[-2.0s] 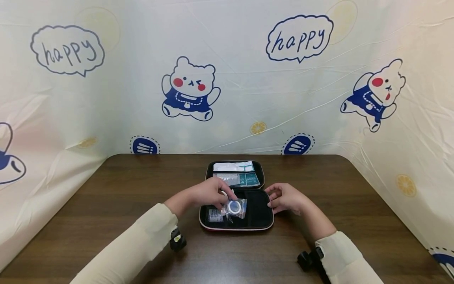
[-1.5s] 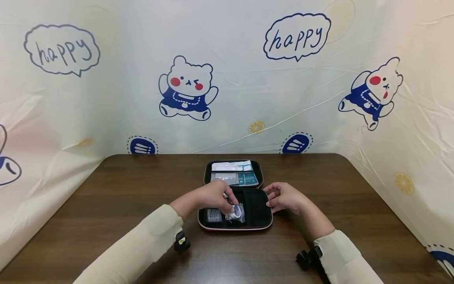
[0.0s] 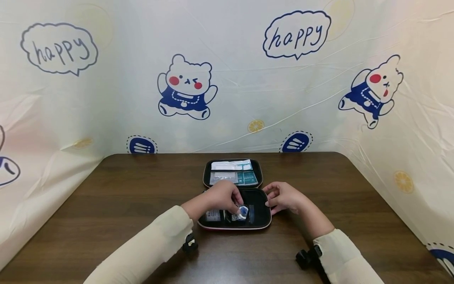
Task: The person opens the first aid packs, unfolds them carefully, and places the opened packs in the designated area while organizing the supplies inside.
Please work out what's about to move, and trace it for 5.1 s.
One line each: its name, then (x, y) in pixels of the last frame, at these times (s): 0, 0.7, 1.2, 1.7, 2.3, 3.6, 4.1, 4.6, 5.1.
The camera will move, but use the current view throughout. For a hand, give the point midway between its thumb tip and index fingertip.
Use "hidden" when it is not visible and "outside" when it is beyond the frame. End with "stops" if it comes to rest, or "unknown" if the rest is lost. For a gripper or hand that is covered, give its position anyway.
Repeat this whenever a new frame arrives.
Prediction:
tape roll in clear wrapper: (243, 213) (253, 215) (257, 215) stops
small round red tin: hidden hidden hidden hidden (237, 207) (238, 208) (233, 194) (228, 179) (221, 167)
left hand: (234, 210) (238, 211) (241, 211) (236, 207) (231, 203) (233, 210) (230, 196) (223, 181) (216, 168)

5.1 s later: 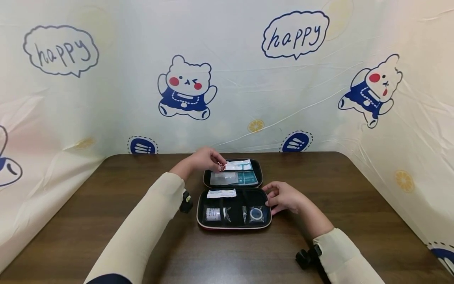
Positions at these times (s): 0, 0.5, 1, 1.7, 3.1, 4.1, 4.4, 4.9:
small round red tin: (221, 167) (217, 166) (218, 165) (232, 163) (242, 165) (247, 184) stops
left hand: (216, 168) (213, 164) (213, 163) (228, 162) (236, 165) (235, 163) (231, 162) (226, 161)
right hand: (258, 197) (258, 197) (257, 184) (253, 176) stops

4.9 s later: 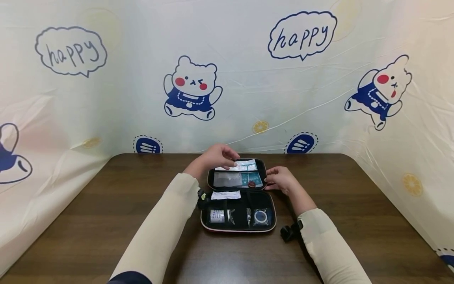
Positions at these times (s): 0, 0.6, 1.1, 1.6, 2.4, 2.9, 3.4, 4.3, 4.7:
left hand: (231, 162) (224, 167) (217, 176) (212, 189) (210, 197) (210, 196) (210, 195) (215, 200) (215, 200)
right hand: (259, 177) (260, 179) (261, 183) (262, 193) (262, 197) stops

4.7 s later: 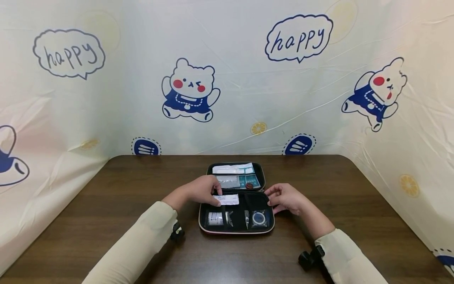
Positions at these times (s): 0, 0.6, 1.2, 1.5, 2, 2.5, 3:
small flat white packet: (226, 200) (226, 195) (230, 199) (234, 199) (241, 200) (244, 200) (251, 200)
left hand: (213, 201) (215, 193) (218, 197) (222, 197) (228, 198) (230, 198) (234, 201)

